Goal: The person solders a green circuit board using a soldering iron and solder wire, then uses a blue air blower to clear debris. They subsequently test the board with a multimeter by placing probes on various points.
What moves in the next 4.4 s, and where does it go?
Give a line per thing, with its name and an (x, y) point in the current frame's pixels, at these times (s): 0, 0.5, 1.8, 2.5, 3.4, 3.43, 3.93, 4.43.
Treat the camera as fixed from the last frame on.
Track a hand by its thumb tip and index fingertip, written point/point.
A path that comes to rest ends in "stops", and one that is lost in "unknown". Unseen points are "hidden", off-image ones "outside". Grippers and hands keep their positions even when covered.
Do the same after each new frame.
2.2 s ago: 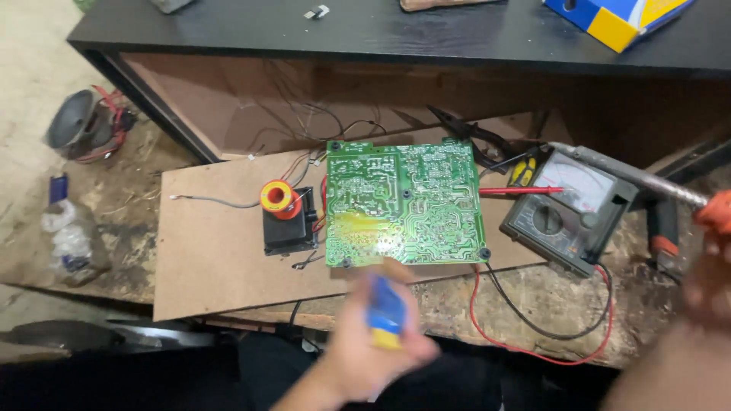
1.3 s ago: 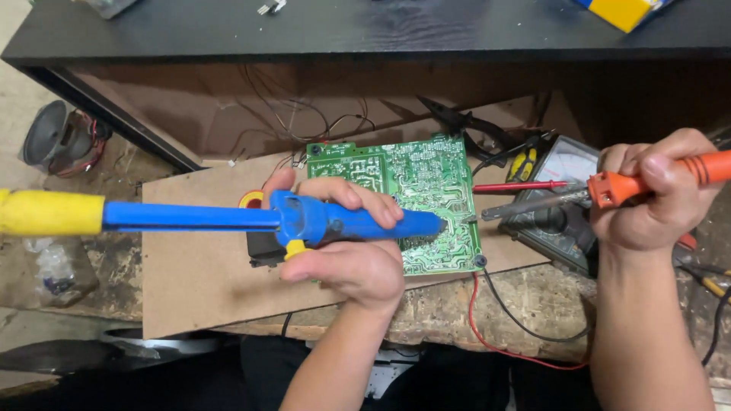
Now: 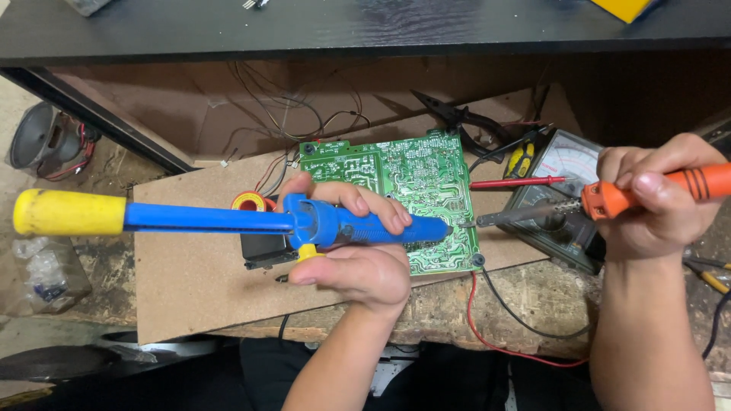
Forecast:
blue and yellow desoldering pump: (257, 221) (267, 226) (218, 388) outside (213, 199) (209, 193) (257, 190) (275, 195)
orange-handled soldering iron: (603, 200) (602, 201) (625, 188) (528, 384) (600, 308) (600, 309) (585, 292) (586, 288)
left hand: (293, 281)/(313, 179) (301, 283)/(318, 182) (310, 389)/(330, 342) outside/(424, 396) (230, 263)/(274, 174) (226, 258)/(264, 166) (282, 243)/(301, 160) (301, 248)/(319, 166)
right hand: (638, 180)/(642, 185) (637, 178)/(639, 185) (688, 157)/(669, 169) outside (657, 345)/(632, 302) (655, 348)/(628, 301) (635, 317)/(615, 287) (625, 310)/(606, 282)

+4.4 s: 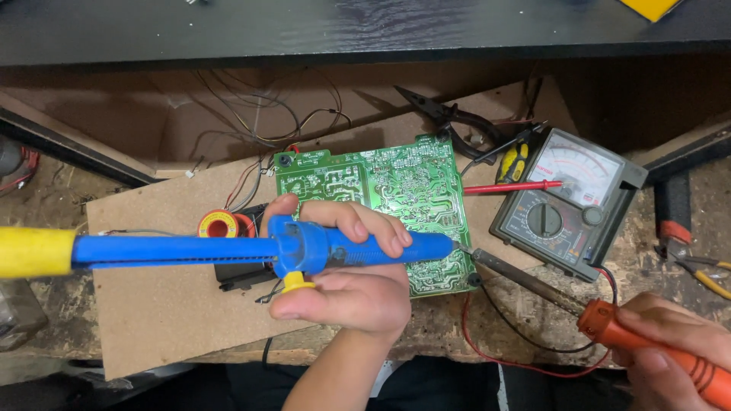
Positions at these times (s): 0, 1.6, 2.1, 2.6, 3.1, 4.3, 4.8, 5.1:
blue and yellow desoldering pump: (240, 250) (537, 404) (186, 262) (223, 250) (241, 253) outside (729, 204) (729, 204)
orange-handled soldering iron: (598, 321) (650, 355) (587, 338) (590, 333) (593, 332) outside outside outside
left hand: (276, 317)/(294, 204) outside/(505, 387) (192, 346)/(234, 216) (253, 320)/(275, 200) (276, 323)/(293, 204) outside/(437, 374) (404, 311)/(378, 267) (350, 345)/(314, 310)
right hand: (644, 349)/(621, 315) (648, 380)/(608, 361) (653, 392)/(619, 337) (655, 380)/(620, 332) (654, 381)/(623, 331) outside outside outside

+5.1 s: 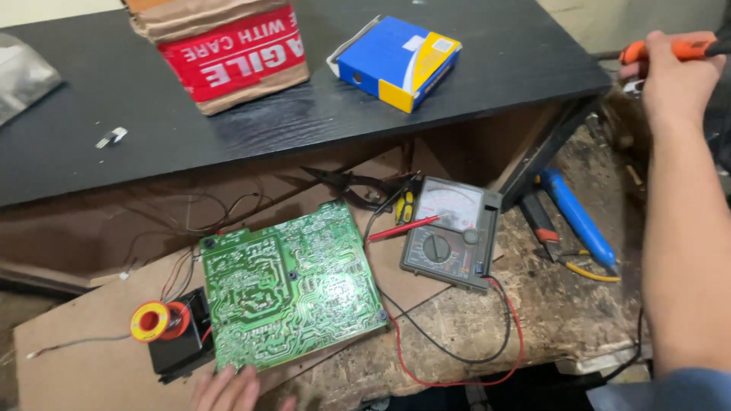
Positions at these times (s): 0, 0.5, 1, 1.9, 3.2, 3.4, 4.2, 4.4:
orange-handled soldering iron: (645, 51) (618, 98) hidden hidden hidden hidden hidden hidden
red multimeter probe: (402, 228) (402, 228) (402, 228) (470, 270) (410, 297) (414, 284) (413, 290) (413, 291)
black multimeter probe: (393, 199) (393, 199) hidden hidden (374, 363) stops
left hand: (292, 401)/(249, 374) outside outside outside (366, 333)/(352, 322) (361, 338)/(352, 329) stops
right hand: (658, 32)/(678, 45) (603, 118)/(603, 125) (388, 234)/(373, 207) (438, 283)/(430, 239) (359, 300)/(360, 310) (368, 279)/(369, 283) (365, 281)/(369, 289) (364, 285)/(368, 293)

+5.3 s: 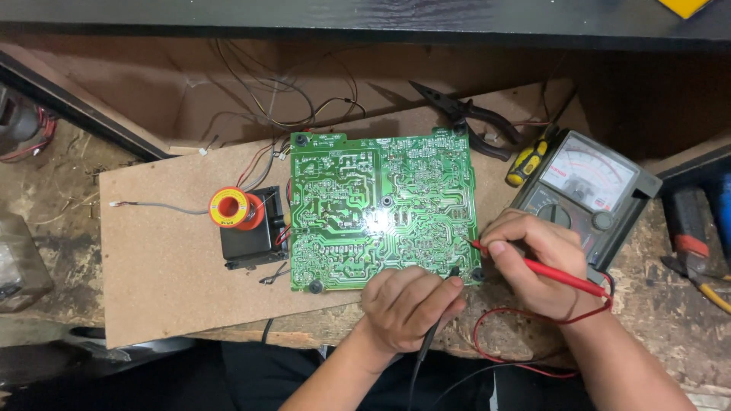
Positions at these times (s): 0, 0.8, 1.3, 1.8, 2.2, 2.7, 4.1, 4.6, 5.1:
red multimeter probe: (541, 268) (550, 261) (556, 239) (555, 229) (549, 232) (551, 231) (546, 232) stops
right hand: (492, 238)/(490, 248) (494, 245)/(495, 257) (502, 234)/(502, 218) (504, 233)/(501, 224) (496, 238)/(491, 234) (498, 240)/(492, 233) (495, 239)/(487, 235) stops

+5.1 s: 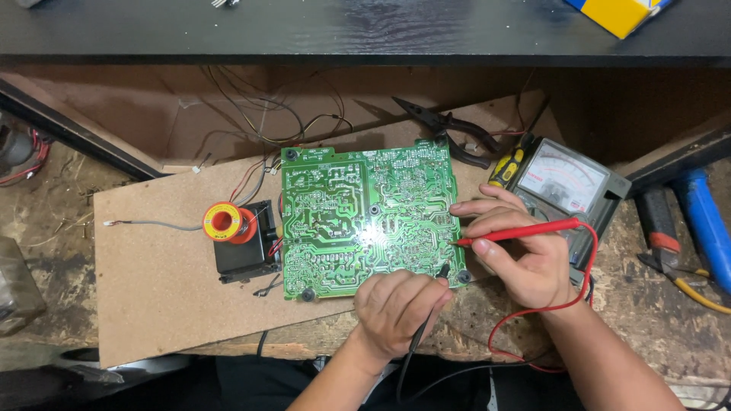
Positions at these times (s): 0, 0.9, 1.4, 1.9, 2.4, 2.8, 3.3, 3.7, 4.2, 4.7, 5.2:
black multimeter probe: (427, 312) (428, 312) (428, 311) (429, 311) (429, 311) (428, 312) (433, 300) stops
left hand: (449, 289)/(443, 286) (451, 290)/(445, 287) (450, 289)/(446, 284) (451, 286)/(446, 283) (451, 285)/(446, 285) (451, 289)/(444, 285) (450, 278)/(446, 270) (450, 276)/(447, 267) stops

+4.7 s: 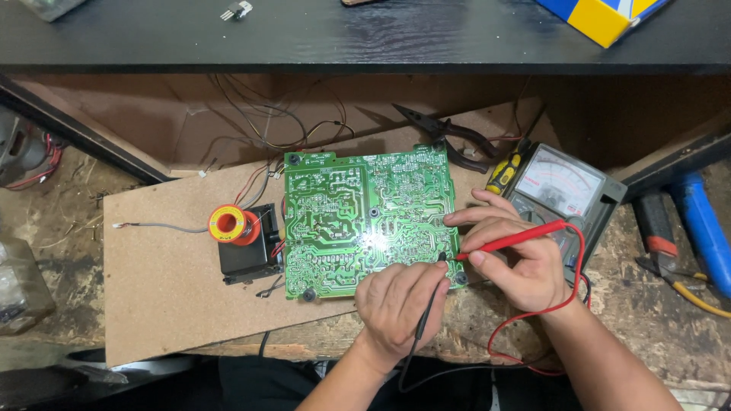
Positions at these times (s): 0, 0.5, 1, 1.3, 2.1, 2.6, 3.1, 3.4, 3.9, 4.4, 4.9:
black multimeter probe: (429, 300) (429, 301) (426, 311) (424, 313) (423, 313) (423, 315) (424, 311) stops
left hand: (444, 279)/(443, 266) (444, 278)/(442, 267) (441, 295)/(439, 283) (441, 297)/(440, 285) (439, 297)/(438, 285) (440, 298)/(438, 286) (440, 292)/(439, 284) stops

